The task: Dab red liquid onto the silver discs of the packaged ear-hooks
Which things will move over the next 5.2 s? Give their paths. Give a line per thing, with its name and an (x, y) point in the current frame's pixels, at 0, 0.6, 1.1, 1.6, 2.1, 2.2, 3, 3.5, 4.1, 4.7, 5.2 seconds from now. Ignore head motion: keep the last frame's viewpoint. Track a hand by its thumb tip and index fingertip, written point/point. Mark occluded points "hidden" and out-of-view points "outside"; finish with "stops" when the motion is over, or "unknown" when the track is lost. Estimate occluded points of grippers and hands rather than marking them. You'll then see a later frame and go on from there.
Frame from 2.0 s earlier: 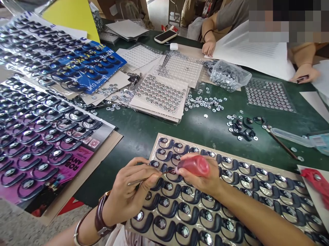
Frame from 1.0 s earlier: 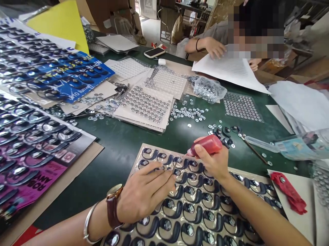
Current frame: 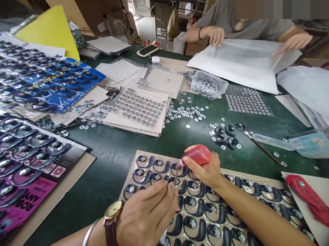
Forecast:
red squeeze bottle: (196, 156) (198, 154) (199, 153) (203, 154) (202, 153) (203, 153) (202, 151) (199, 172) (200, 170) stops
thin dabbing brush: (175, 182) (175, 182) (175, 181) (174, 181) (174, 181) (173, 182) (156, 186) (171, 199) (172, 199) (171, 200) (166, 201)
left hand: (171, 211)/(180, 198) (172, 207)/(179, 196) (173, 207)/(179, 196) (173, 206)/(179, 194) (169, 200)/(178, 193) (167, 198)/(178, 193) (161, 185)/(172, 185) (168, 226)/(174, 214) (166, 231)/(176, 217) (164, 227)/(175, 215) (159, 213)/(174, 211)
right hand: (184, 159)/(185, 156) (186, 155)/(187, 157) (188, 154)/(188, 156) (190, 153)/(191, 157) (191, 153)/(190, 160) (191, 153)/(190, 161) (189, 158)/(190, 160) (185, 175)/(186, 171) (187, 172)/(189, 171) (189, 170)/(190, 173) (189, 171)/(189, 177)

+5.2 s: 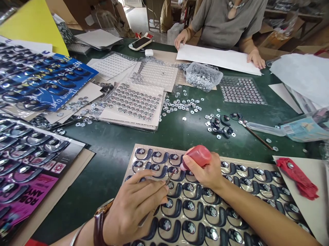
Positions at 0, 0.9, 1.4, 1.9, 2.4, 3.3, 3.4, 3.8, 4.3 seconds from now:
red squeeze bottle: (197, 157) (200, 169) (193, 177) (191, 174) (194, 173) (194, 175) (193, 175) (190, 182) (199, 192)
thin dabbing brush: (163, 186) (145, 218) (161, 209) (165, 209) (164, 207) (156, 209) (154, 210) (139, 207) (148, 245)
left hand: (157, 197)/(171, 194) (149, 214)/(161, 211) (157, 237)/(165, 224) outside/(168, 231) (161, 245)/(168, 229) (148, 225)/(162, 220) (146, 219)/(159, 218) (144, 205)/(153, 207) outside
right hand: (185, 158)/(185, 165) (184, 175)/(185, 170) (179, 180)/(181, 176) (178, 177)/(179, 175) (180, 175)/(182, 171) (180, 176)/(180, 179) (180, 178)/(179, 180) (175, 189)/(179, 183) (184, 195)/(185, 188)

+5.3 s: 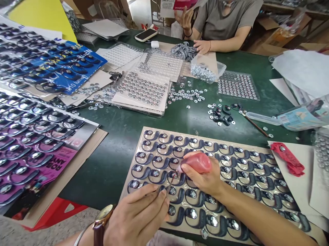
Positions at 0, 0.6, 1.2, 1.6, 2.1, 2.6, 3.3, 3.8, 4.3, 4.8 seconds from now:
red squeeze bottle: (196, 164) (197, 163) (198, 164) (196, 171) (203, 168) (196, 184) (197, 181) (199, 181) (198, 183) (195, 194)
thin dabbing brush: (168, 192) (168, 192) (164, 192) (151, 189) (144, 201) (165, 215) (165, 213) (166, 214) (161, 215) (152, 214)
left hand: (164, 218)/(171, 205) (163, 219)/(171, 205) (156, 209)/(168, 202) (154, 187)/(163, 189) (152, 199)/(161, 200) (162, 245)/(168, 231) outside/(167, 232) outside/(168, 230) (154, 236)/(165, 228) (150, 217)/(160, 218)
right hand: (184, 165)/(185, 166) (185, 164)/(186, 164) (185, 165)/(185, 167) (182, 174)/(186, 172) (188, 180)/(188, 173) (182, 190)/(182, 181) (185, 183)/(185, 182) (185, 183)/(185, 181) (186, 185)/(186, 187) (177, 202)/(183, 190)

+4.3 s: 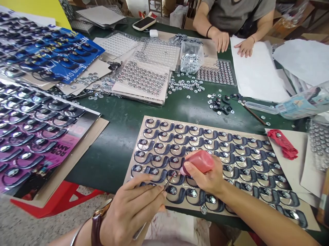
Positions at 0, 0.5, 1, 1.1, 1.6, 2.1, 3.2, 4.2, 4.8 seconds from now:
red squeeze bottle: (198, 163) (195, 171) (206, 181) (203, 183) (197, 186) (199, 184) (202, 185) (235, 189) (226, 193)
thin dabbing brush: (163, 191) (155, 189) (160, 221) (162, 219) (165, 215) (165, 213) (162, 216) (180, 221) (194, 214)
left hand: (157, 207)/(168, 201) (152, 192)/(163, 192) (157, 242)/(164, 226) (159, 245)/(164, 230) (161, 245)/(166, 231) (159, 245)/(165, 230) (152, 238)/(166, 232) outside/(179, 233) outside/(196, 231)
right hand: (186, 165)/(186, 166) (178, 179)/(183, 169) (192, 185)/(193, 177) (188, 187)/(189, 181) (183, 191)/(184, 187) (185, 186)/(186, 185) (188, 186)/(188, 184) (223, 194)/(222, 183) (211, 197)/(213, 187)

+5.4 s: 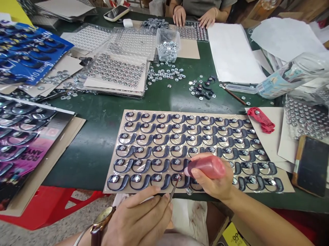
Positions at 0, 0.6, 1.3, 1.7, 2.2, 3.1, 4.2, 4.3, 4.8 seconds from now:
red squeeze bottle: (206, 167) (205, 165) (206, 165) (206, 166) (206, 181) (197, 147) (200, 145) stops
thin dabbing brush: (172, 193) (172, 194) (171, 195) (169, 194) (162, 188) (168, 177) (171, 173) stops
left hand: (168, 224)/(173, 212) (165, 223)/(172, 211) (166, 221)/(173, 209) (157, 213)/(172, 207) (156, 192)/(166, 194) (165, 195)/(172, 186) (163, 200)/(172, 189) (163, 199)/(172, 189) (165, 195)/(172, 188)
right hand: (193, 168)/(195, 166) (191, 166)/(192, 163) (192, 166)/(193, 163) (191, 168)/(193, 169) (190, 196)/(191, 169) (184, 150)/(187, 150) (188, 148)/(189, 147) (186, 147)/(187, 147) (188, 147)/(189, 150)

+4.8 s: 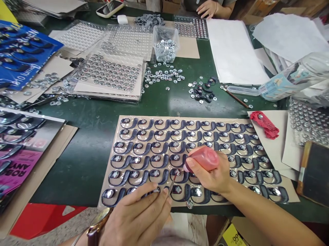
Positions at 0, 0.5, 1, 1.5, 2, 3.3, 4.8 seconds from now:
red squeeze bottle: (202, 159) (202, 161) (226, 156) (204, 139) (195, 144) (199, 142) (196, 126)
thin dabbing brush: (170, 190) (169, 190) (165, 192) (168, 174) (171, 171) (170, 170) (167, 153)
left hand: (164, 219)/(171, 207) (161, 214)/(172, 204) (154, 205)/(170, 203) (162, 198)/(171, 187) (164, 198)/(174, 186) (162, 194)/(173, 185) (163, 169)/(172, 163)
right hand: (189, 160)/(190, 163) (187, 164)/(190, 166) (213, 166)/(205, 154) (188, 147)/(191, 145) (182, 149)/(184, 146) (186, 143)/(189, 146) (183, 130)/(186, 128)

